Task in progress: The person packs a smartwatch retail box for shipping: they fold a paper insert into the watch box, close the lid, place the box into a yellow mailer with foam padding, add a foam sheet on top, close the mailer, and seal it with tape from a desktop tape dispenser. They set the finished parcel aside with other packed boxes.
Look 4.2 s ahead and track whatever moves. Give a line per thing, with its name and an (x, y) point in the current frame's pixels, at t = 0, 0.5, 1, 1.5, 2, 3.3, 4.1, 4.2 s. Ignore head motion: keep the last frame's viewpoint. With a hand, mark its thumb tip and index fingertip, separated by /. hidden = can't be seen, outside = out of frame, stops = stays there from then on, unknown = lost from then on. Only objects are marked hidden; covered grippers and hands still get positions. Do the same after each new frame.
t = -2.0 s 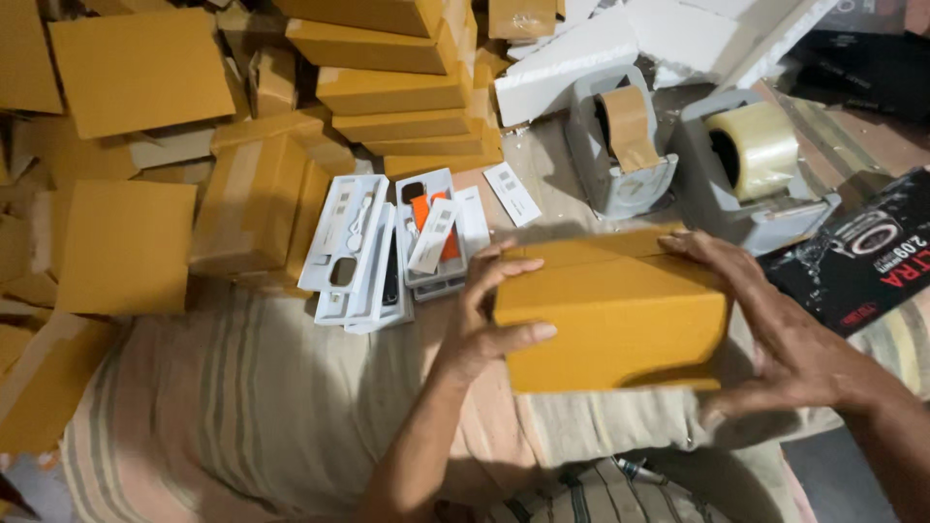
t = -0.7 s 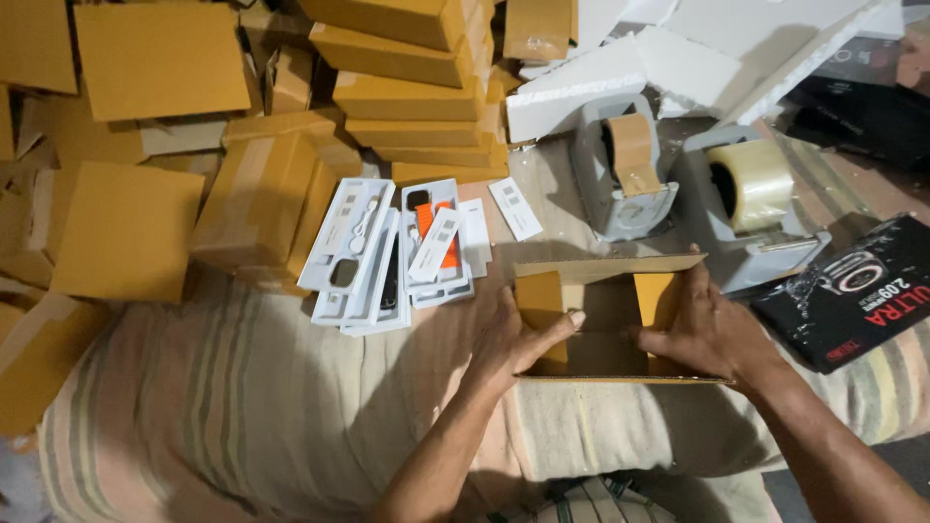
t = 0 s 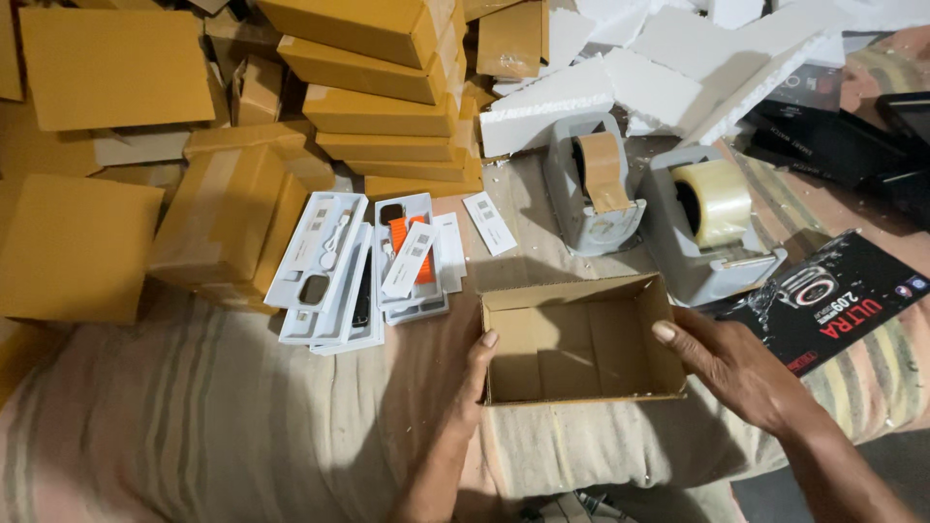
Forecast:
yellow cardboard mailer box: (581, 343) (561, 364) (556, 380) (565, 374) (560, 379) (572, 374) (582, 373) (583, 373)
long white foam sheet: (756, 90) (756, 90) (735, 9) (699, 10) (731, 12) stops
rough-edged white foam piece: hidden hidden (673, 109) (673, 109) (695, 104) (694, 59) (658, 46) (664, 46)
left hand: (479, 352)/(494, 330) (469, 367)/(487, 357) (470, 360)/(487, 355) (455, 355)/(470, 346) (452, 345)/(465, 334) (470, 355)/(473, 339) (499, 373)/(491, 344) (501, 375)/(492, 345)
right hand: (664, 324)/(667, 312) (779, 167)/(772, 144) (699, 53)/(691, 42) (692, 60)/(691, 52) (751, 65)/(735, 47) (717, 71)/(719, 57) (691, 59)/(696, 46) (696, 57)/(699, 44)

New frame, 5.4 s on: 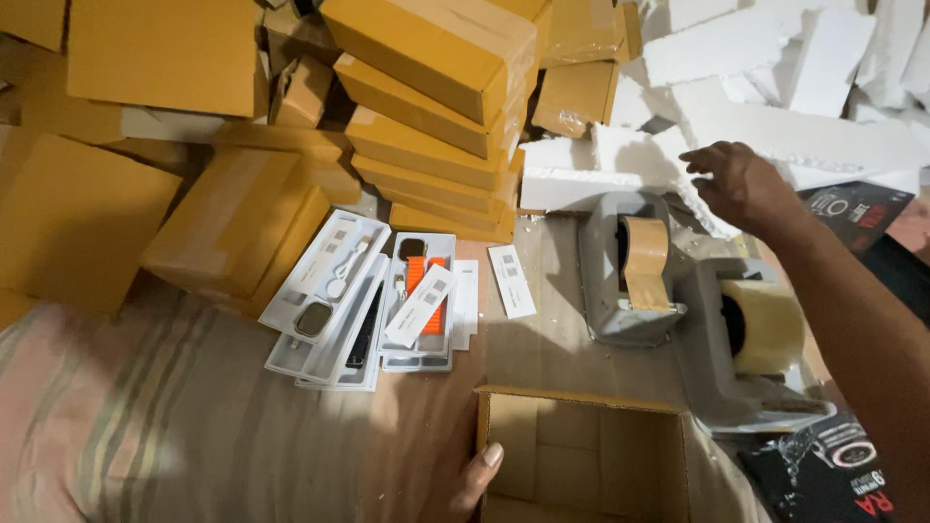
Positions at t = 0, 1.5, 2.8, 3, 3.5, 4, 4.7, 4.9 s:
yellow cardboard mailer box: (581, 459) (582, 450) (579, 435) (585, 433) (579, 422) (550, 420) (527, 449) (549, 438)
rectangular white foam pad: (581, 190) (734, 408) (584, 432) (579, 426) (611, 426) (590, 406) (503, 440) (532, 426)
left hand: (497, 447)/(486, 393) (502, 434)/(495, 373) (512, 422)/(493, 390) (536, 445)/(495, 373) (606, 449)/(628, 383) (564, 427)/(627, 376) (552, 460)/(550, 455) (561, 458)/(564, 442)
right hand: (681, 176)/(671, 147) (835, 359)/(815, 314) (634, 406)/(641, 376) (635, 401)/(654, 376) (661, 387)/(649, 334) (634, 400)/(662, 397) (612, 431)/(634, 433) (640, 435)/(660, 438)

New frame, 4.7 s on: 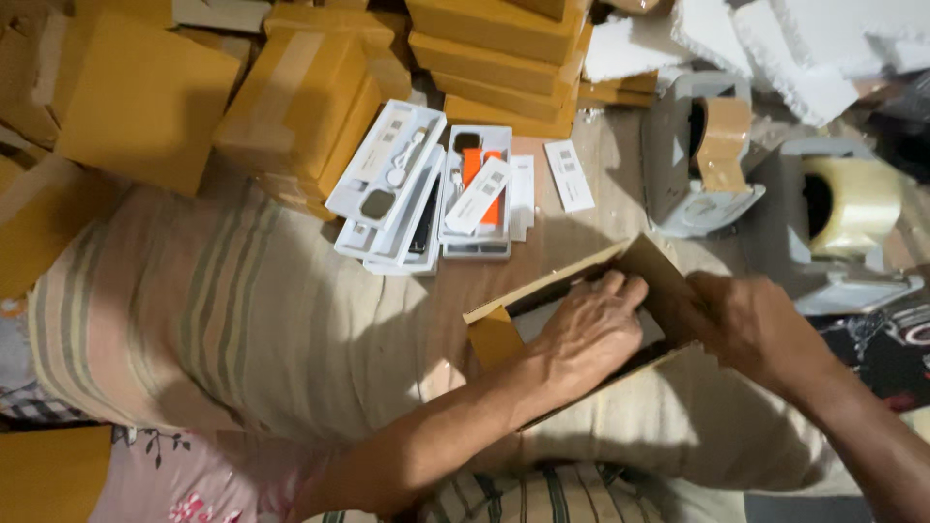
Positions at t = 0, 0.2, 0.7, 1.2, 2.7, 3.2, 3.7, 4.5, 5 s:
yellow cardboard mailer box: (584, 328) (606, 319) (598, 329) (599, 321) (650, 302) (657, 302) (646, 336) (648, 294) (642, 288)
black ULTRA smartwatch box: (886, 349) (886, 349) (886, 349) (886, 349) (891, 350) (849, 330) (775, 294) (689, 310) (683, 302)
rectangular white foam pad: (559, 323) (589, 310) (576, 323) (571, 314) (634, 309) (634, 309) (634, 309) hidden hidden
left hand: (610, 336)/(607, 333) (619, 335)/(621, 322) (616, 357)/(627, 354) (607, 331)/(615, 331) (552, 306)/(567, 232) (558, 307)/(565, 227) (561, 308)/(558, 221) (641, 328)/(707, 257) (651, 296)/(657, 302)
right hand: (673, 308)/(694, 312) (702, 312)/(722, 316) (695, 330)/(707, 326) (697, 325)/(713, 332) (895, 331)/outside unknown

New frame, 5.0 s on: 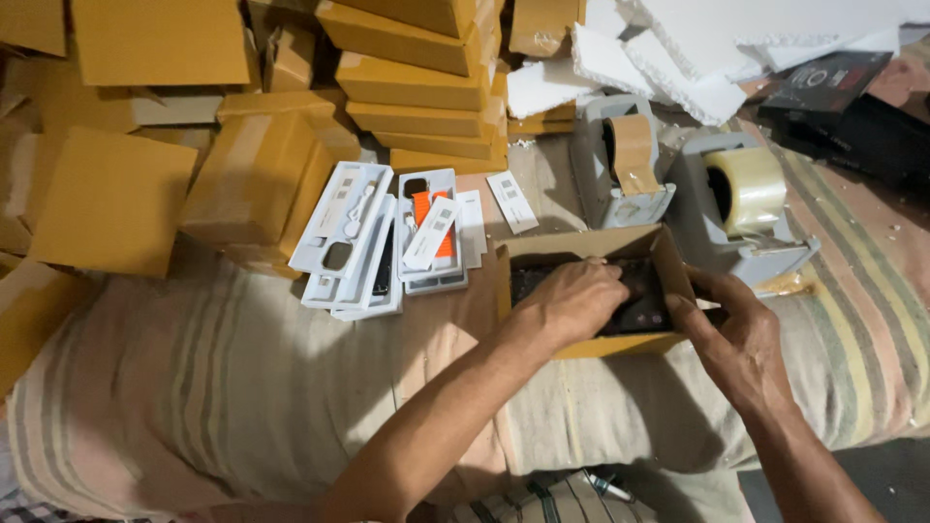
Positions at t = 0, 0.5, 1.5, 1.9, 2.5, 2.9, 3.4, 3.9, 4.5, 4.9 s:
yellow cardboard mailer box: (593, 293) (592, 301) (577, 308) (583, 308) (583, 324) (589, 353) (585, 349) (593, 358) (608, 355) (639, 330)
black ULTRA smartwatch box: (618, 298) (578, 286) (572, 291) hidden hidden hidden hidden hidden hidden hidden
left hand: (606, 299)/(613, 304) (592, 313)/(582, 306) (553, 315)/(513, 262) (563, 336)/(498, 262) (540, 288)/(516, 255) (609, 284)/(593, 262) (604, 287)/(560, 248) (594, 307)/(591, 296) (606, 305)/(601, 284) (626, 278)/(622, 269)
right hand: (679, 301)/(686, 271) (639, 338)/(631, 317) (610, 309)/(633, 248) (622, 301)/(645, 246) (619, 314)/(627, 283) (602, 386)/(637, 326) (569, 448)/(557, 362) (584, 456)/(580, 386) (652, 398)/(671, 345) (689, 314)/(703, 275)

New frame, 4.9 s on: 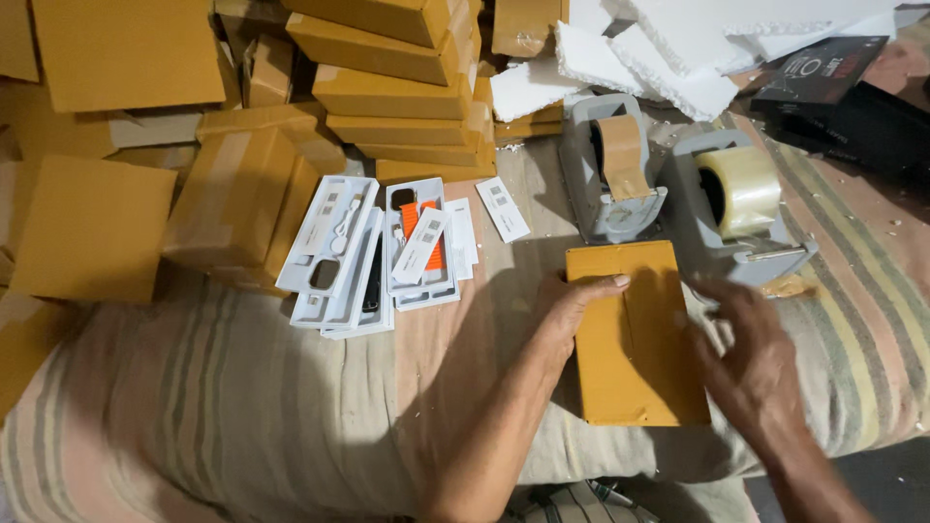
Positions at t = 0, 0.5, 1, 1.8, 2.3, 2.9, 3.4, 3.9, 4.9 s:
yellow cardboard mailer box: (636, 334) (652, 301) (657, 301) (664, 316) (685, 341) stops
left hand: (621, 282)/(617, 272) (630, 247)/(625, 244) (633, 249)/(624, 251) (639, 259)/(633, 251) (668, 286)/(657, 273) (671, 270)/(654, 258) (669, 278)/(651, 270) (672, 278)/(646, 269) (664, 278)/(650, 267)
right hand: (686, 320)/(699, 279) (650, 171)/(668, 148) (638, 179)/(649, 176) (679, 221)/(675, 230) (686, 231)/(703, 201) (680, 241)/(720, 185) (679, 243)/(719, 189) (672, 249)/(720, 181) (660, 265)/(734, 208)

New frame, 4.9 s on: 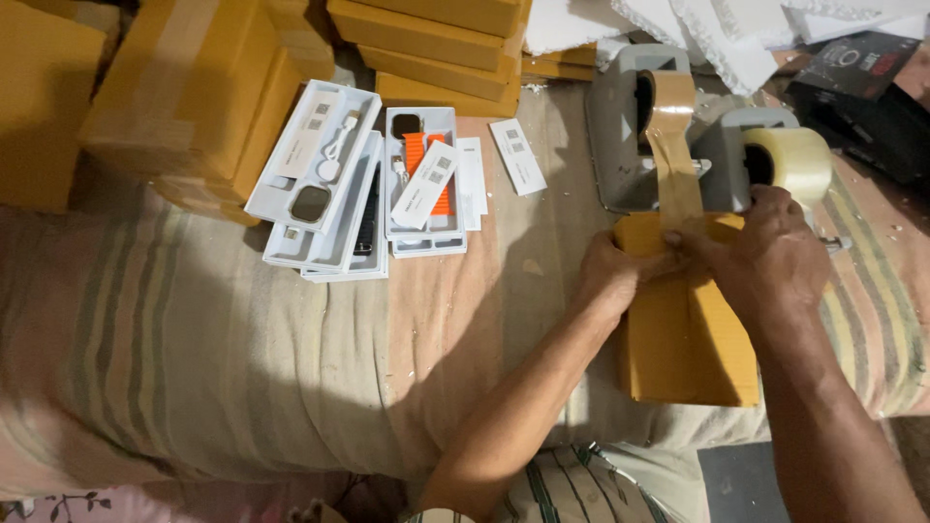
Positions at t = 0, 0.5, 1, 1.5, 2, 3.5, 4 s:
yellow cardboard mailer box: (689, 312) (687, 310) (686, 280) (678, 228) (685, 210) (720, 299) (707, 336)
brown packing tape roll: (667, 105) (668, 103) (677, 101) (682, 85) (689, 75) (708, 77) (694, 83)
left hand: (683, 254)/(663, 240) (669, 258)/(664, 236) (677, 231)/(671, 196) (692, 182)/(677, 150) (709, 155)/(679, 127) (724, 281)/(690, 265) (654, 259)/(655, 267)
right hand: (676, 240)/(763, 191) (663, 305)/(662, 225) (707, 209)/(766, 158) (702, 176)/(715, 156) (708, 153)/(733, 146) (770, 268)/(751, 271) (772, 300)/(741, 283)

